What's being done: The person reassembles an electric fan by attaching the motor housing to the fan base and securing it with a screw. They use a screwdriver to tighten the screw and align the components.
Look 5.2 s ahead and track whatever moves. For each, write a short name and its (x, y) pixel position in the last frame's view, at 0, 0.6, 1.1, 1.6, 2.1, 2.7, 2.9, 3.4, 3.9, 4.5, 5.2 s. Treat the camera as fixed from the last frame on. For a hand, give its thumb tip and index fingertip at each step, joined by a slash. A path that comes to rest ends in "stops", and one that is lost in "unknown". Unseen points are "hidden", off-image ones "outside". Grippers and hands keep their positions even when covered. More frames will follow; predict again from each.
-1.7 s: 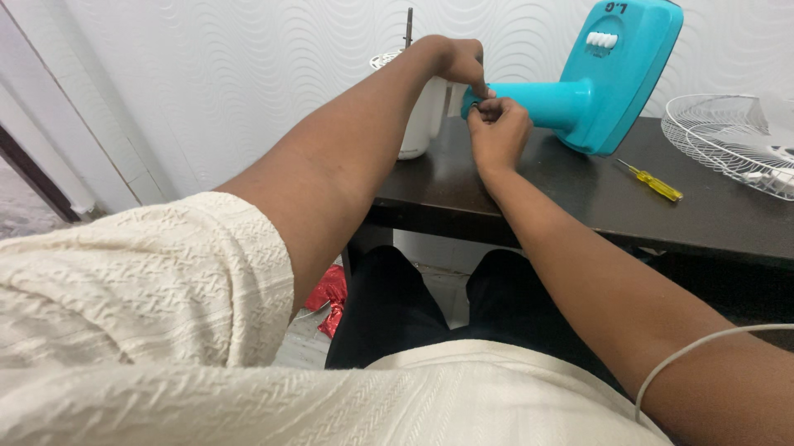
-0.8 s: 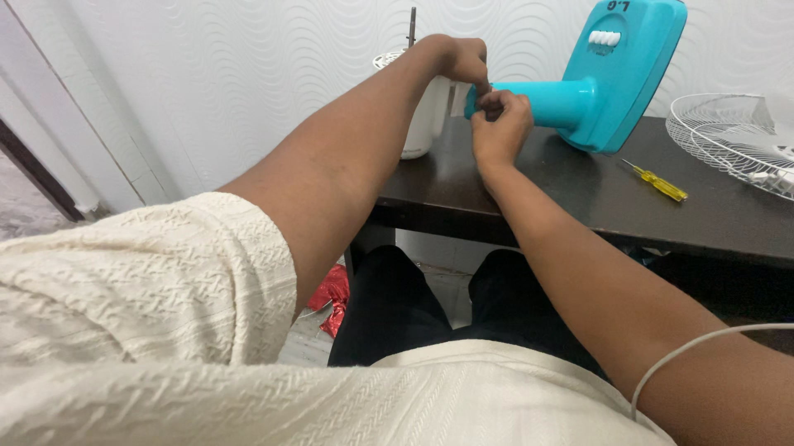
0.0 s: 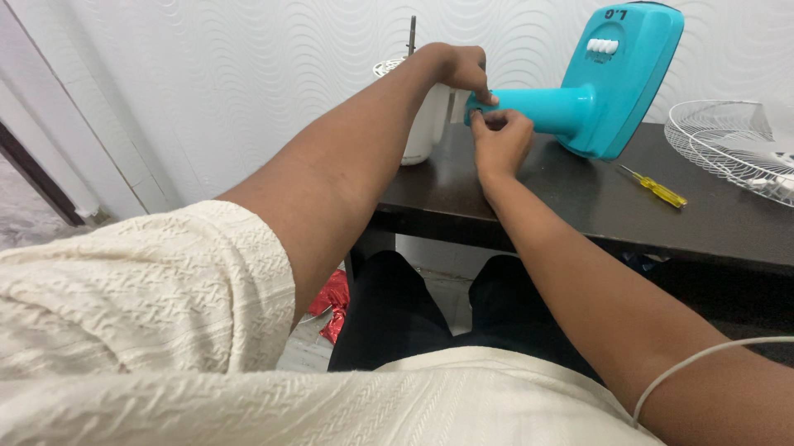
small metal nut: hidden hidden hidden hidden hidden (496, 127) (479, 112) stops
right hand: (475, 116)/(483, 122) (469, 123)/(477, 127) (530, 146)/(539, 147) (511, 162)/(539, 156) (527, 156)/(531, 158) (499, 131)/(499, 126) (481, 114)/(486, 108) (484, 112)/(487, 108) (478, 120)/(481, 113) (450, 163)/(444, 151) (478, 121)/(481, 115)

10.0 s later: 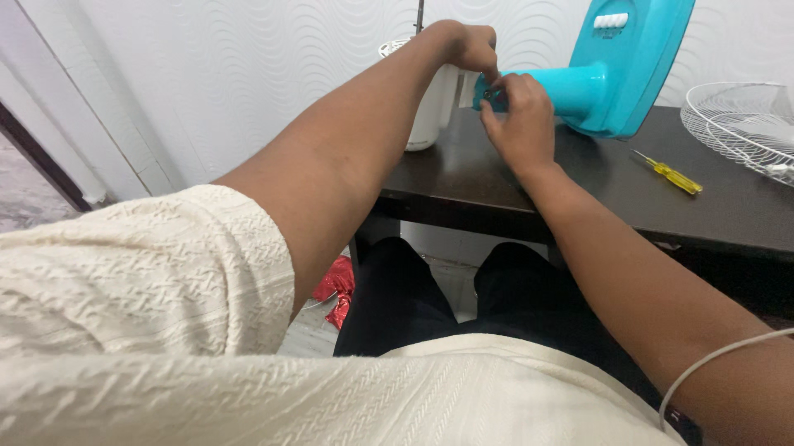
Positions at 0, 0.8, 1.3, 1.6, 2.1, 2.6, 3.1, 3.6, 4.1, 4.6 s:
left hand: (491, 83)/(485, 59) (492, 83)/(485, 64) (491, 84)/(482, 70) (492, 87)/(483, 62) (489, 86)/(482, 66) (495, 83)/(484, 60) (490, 81)/(485, 62) (493, 83)/(483, 63) (490, 82)/(484, 63) (504, 97)/(488, 72)
right hand: (487, 104)/(498, 93) (484, 103)/(502, 102) (485, 107)/(494, 95) (485, 107)/(500, 112) (486, 105)/(496, 107) (485, 97)/(496, 108) (489, 99)/(495, 98) (491, 98)/(503, 96) (490, 97)/(497, 95) (575, 100)/(597, 89)

